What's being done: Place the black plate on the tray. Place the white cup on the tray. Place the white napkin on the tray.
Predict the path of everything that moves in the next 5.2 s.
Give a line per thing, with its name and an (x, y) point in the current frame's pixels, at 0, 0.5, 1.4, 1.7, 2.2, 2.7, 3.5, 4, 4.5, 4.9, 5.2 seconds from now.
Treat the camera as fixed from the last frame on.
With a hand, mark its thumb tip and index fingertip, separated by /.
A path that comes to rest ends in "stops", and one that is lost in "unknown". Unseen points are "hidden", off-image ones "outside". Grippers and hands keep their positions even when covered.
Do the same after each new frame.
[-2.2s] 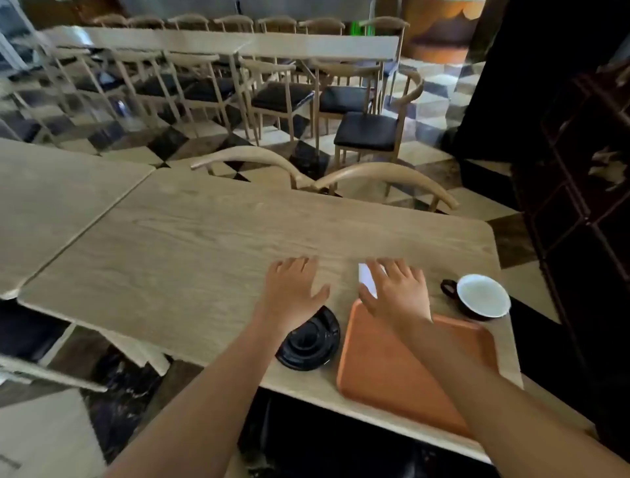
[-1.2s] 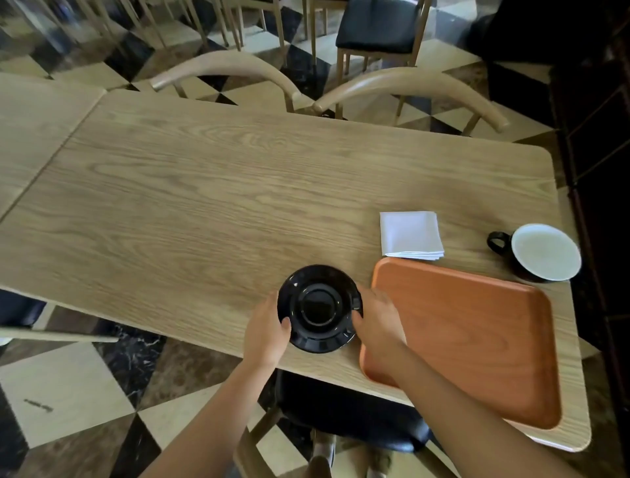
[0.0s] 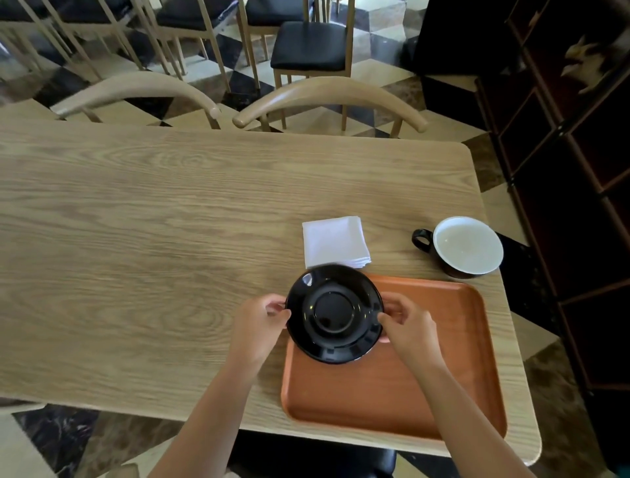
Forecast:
black and white cup: (466, 247) (466, 247) (459, 247) (470, 251) (461, 300) (459, 298) (468, 299) stops
folded white napkin: (335, 242) (335, 242) (335, 242) (335, 242) (335, 242) (335, 242) (335, 242) (333, 241) (337, 237) (367, 224) (431, 302)
left hand: (288, 310)/(292, 302) (295, 293)/(290, 271) (443, 272)/(441, 239) (451, 282)/(444, 252) (445, 335)/(436, 309) (450, 331)/(435, 307) (322, 250)/(313, 231) (308, 248)/(306, 242) (310, 229)/(312, 224) (331, 226)/(340, 217) (382, 292)/(397, 282)
right hand: (381, 318)/(373, 299) (394, 304)/(391, 291) (471, 287)/(480, 270) (482, 294)/(492, 272) (482, 344)/(488, 321) (483, 342)/(488, 316) (378, 235)/(383, 225) (353, 247)/(359, 219) (365, 235)/(361, 227) (397, 219)/(396, 211) (470, 297)/(479, 287)

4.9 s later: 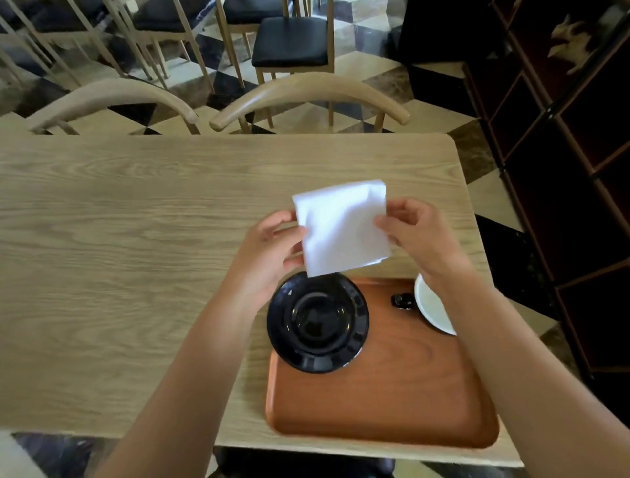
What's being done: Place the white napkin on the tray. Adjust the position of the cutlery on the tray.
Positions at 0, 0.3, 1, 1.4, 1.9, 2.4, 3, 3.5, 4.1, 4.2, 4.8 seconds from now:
black saucer plate: (318, 321) (318, 321) (318, 321) (318, 321) (318, 321) (317, 322) (321, 351) (323, 358) (330, 358) stops
black and white cup: (439, 302) (439, 302) (439, 302) (439, 302) (439, 302) (439, 302) (439, 302) (439, 302) (450, 299) (451, 300) (430, 313)
folded white napkin: (343, 228) (409, 308) (438, 390) (436, 392) (438, 397) stops
left hand: (305, 233)/(312, 222) (359, 300)/(371, 291) (406, 412)/(415, 388) (418, 447)/(420, 400) (415, 456)/(412, 396) (313, 403)/(306, 358) (315, 445)/(310, 395) (328, 433)/(321, 379) (428, 313)/(421, 294) (427, 313)/(424, 294) (398, 325)/(402, 304)
right hand: (374, 220)/(372, 212) (450, 302)/(458, 291) (473, 404)/(472, 368) (464, 430)/(467, 400) (459, 426)/(452, 392) (357, 387)/(352, 351) (368, 414)/(363, 385) (375, 409)/(371, 377) (483, 312)/(480, 278) (484, 312)/(480, 278) (459, 325)/(459, 289)

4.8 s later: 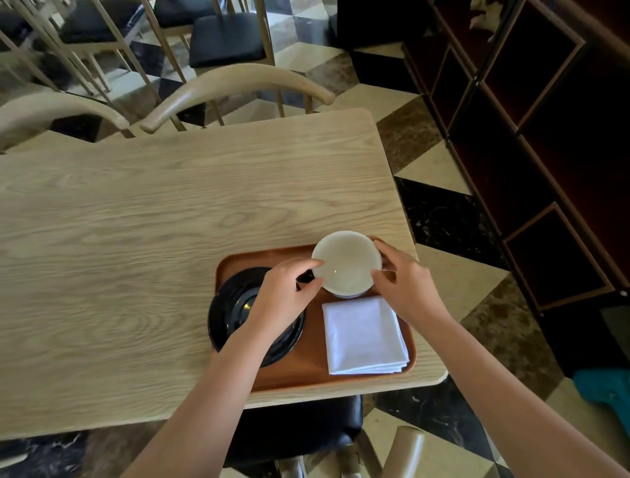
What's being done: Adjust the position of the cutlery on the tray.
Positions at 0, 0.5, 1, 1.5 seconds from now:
folded white napkin: (364, 335) (363, 334) (345, 334) (346, 334)
left hand: (319, 279)/(322, 260) (362, 364)/(370, 338) (345, 363)/(354, 336) (345, 364)/(354, 337)
right hand: (373, 271)/(370, 239) (393, 360)/(383, 327) (374, 365)/(365, 332) (375, 364)/(366, 334)

